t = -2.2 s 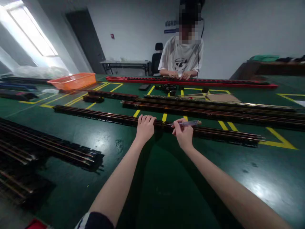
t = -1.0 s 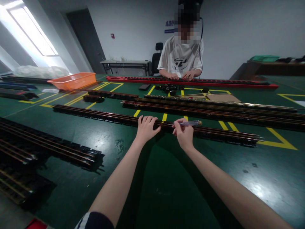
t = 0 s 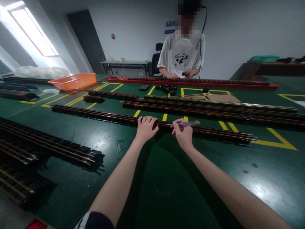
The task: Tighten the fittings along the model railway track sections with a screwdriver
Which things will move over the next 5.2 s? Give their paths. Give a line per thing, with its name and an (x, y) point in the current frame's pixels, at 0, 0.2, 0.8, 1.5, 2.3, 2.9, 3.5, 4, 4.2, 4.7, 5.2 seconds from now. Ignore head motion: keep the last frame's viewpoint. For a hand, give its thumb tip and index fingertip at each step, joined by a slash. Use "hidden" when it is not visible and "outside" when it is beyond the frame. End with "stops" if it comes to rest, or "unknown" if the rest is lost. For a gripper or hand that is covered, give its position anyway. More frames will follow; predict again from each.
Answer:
long black track section with copper rails: (152, 123) (152, 124) (146, 122) (144, 122) (144, 122) (142, 122) (141, 122) (137, 121) stops
left hand: (156, 126)/(157, 120) (156, 125)/(157, 120) (151, 124)/(157, 119) (151, 123)/(156, 120) (160, 127)/(157, 119) (158, 125)/(157, 119) (156, 124)/(157, 120) (153, 124)/(157, 119) stops

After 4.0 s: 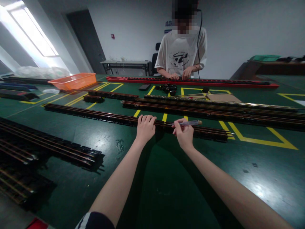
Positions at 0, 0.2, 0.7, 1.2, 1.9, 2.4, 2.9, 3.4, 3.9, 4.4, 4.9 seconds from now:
long black track section with copper rails: (137, 121) (135, 121) (134, 121) (135, 121) (134, 121) (134, 120) (134, 120) (133, 120) (129, 120) stops
left hand: (153, 124)/(157, 119) (151, 124)/(156, 119) (150, 124)/(156, 119) (150, 123)/(156, 120) (150, 123)/(154, 119) (153, 125)/(157, 120) (159, 125)/(158, 120) (157, 124)/(158, 120) (153, 124)/(158, 120) stops

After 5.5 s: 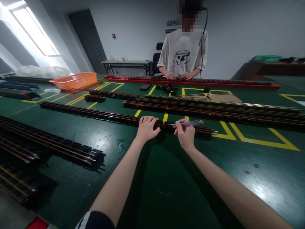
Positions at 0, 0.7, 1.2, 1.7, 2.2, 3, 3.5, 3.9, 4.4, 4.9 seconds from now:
long black track section with copper rails: (128, 119) (128, 119) (127, 119) (125, 118) (125, 119) (122, 118) (120, 118) stops
left hand: (158, 127)/(158, 120) (161, 127)/(158, 120) (161, 126)/(158, 119) (159, 125)/(158, 120) (159, 125)/(158, 120) (155, 124)/(159, 120) (153, 124)/(158, 119) (152, 124)/(157, 120) (159, 126)/(158, 120) (162, 126)/(157, 119)

